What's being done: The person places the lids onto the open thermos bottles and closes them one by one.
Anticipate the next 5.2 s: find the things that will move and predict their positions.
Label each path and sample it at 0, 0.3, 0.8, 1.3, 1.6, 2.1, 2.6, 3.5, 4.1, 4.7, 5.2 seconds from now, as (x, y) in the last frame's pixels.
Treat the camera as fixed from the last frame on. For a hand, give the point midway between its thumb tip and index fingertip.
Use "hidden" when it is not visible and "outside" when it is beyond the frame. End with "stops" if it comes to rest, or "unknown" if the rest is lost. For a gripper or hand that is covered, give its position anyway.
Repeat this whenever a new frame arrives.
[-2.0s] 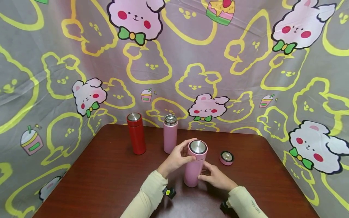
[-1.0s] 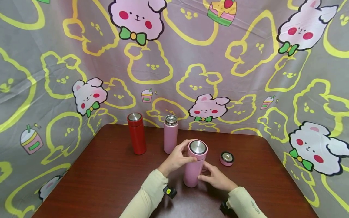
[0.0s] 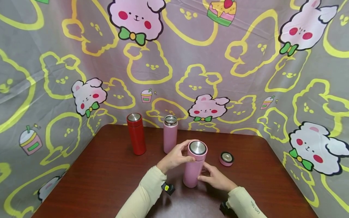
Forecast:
pink thermos bottle: (193, 170) (193, 170) (192, 170) (193, 170) (197, 165) (202, 152) (205, 144) (210, 138) stops
pink thermos lid with steel top: (197, 150) (197, 150) (196, 150) (198, 147) (203, 143) (207, 132) (211, 124) (216, 119) stops
left hand: (198, 150) (196, 150) (195, 149) (191, 150) (185, 154) (179, 162) (175, 168) (171, 172) (172, 171) (168, 141) (167, 133)
right hand: (196, 171) (195, 169) (192, 170) (193, 169) (196, 164) (201, 152) (206, 146) (211, 138) (211, 139) (217, 148) (223, 156)

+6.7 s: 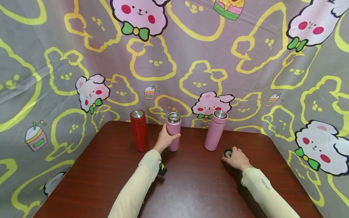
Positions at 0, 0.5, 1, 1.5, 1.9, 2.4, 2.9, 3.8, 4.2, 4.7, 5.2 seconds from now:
pink thermos bottle: (174, 133) (174, 137) (177, 144) (181, 153) (186, 159) (189, 161) stops
pink thermos lid with steel top: (228, 155) (227, 155) (224, 156) (222, 156) (220, 155) (217, 151) (215, 147) (215, 148) (216, 148) (215, 147) (213, 143)
left hand: (175, 129) (176, 133) (180, 140) (184, 147) (189, 153) (192, 156) (193, 158) (189, 161) stops
right hand: (228, 155) (227, 156) (223, 156) (219, 155) (218, 154) (215, 150) (213, 146) (213, 146) (215, 146) (215, 147) (214, 143)

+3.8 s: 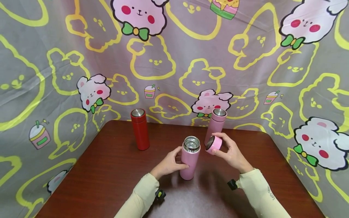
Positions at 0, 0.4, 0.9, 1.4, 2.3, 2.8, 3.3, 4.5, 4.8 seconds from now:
pink thermos lid with steel top: (214, 144) (214, 144) (213, 143) (212, 139) (198, 139) (195, 140) (193, 140) stops
right hand: (212, 143) (214, 143) (214, 144) (213, 140) (200, 138) (196, 138) (194, 138) stops

